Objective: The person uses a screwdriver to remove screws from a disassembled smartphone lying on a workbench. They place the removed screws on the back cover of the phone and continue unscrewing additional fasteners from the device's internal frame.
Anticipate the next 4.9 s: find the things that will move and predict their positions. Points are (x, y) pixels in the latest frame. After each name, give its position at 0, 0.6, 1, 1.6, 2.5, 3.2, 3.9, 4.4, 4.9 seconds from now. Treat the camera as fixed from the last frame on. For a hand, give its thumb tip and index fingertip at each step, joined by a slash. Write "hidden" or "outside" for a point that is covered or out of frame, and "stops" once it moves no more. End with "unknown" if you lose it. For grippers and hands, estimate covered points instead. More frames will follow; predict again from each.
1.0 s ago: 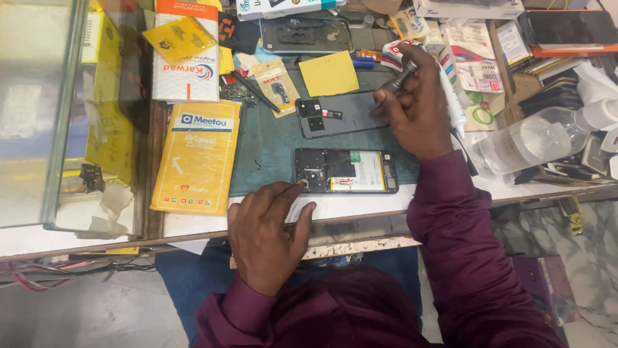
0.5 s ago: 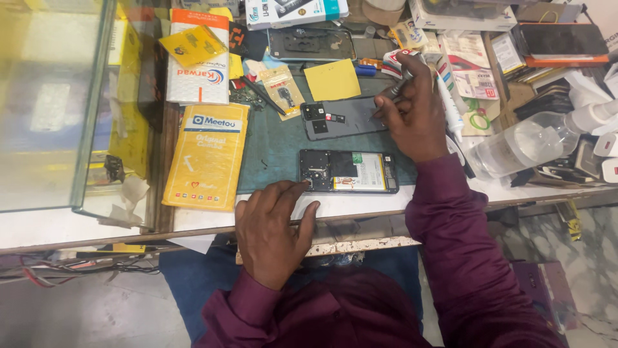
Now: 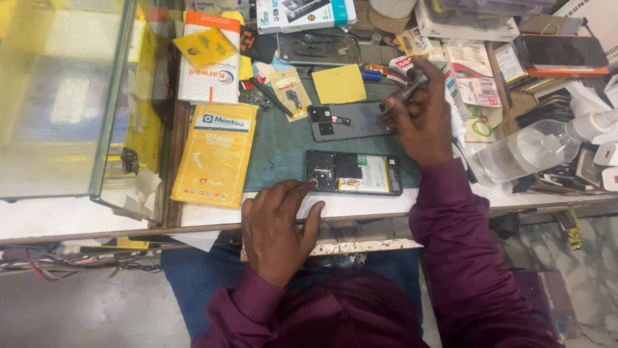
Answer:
silver precision screwdriver: (406, 93) (355, 174) (353, 178) (354, 184) (355, 184) (355, 185) (329, 146) (323, 149) (321, 155)
left hand: (319, 205)/(310, 184) (316, 203)/(309, 191) (313, 203)/(308, 198) (313, 209)/(312, 204) (310, 208)/(309, 204) (317, 210)/(313, 206) (320, 205)/(311, 187) stops
right hand: (390, 101)/(416, 59) (345, 187)/(368, 141) (342, 190)/(365, 148) (345, 196)/(368, 151) (348, 195)/(371, 156) (346, 197)/(366, 155) (320, 162)/(328, 117) (319, 162)/(314, 118) (319, 164)/(311, 129)

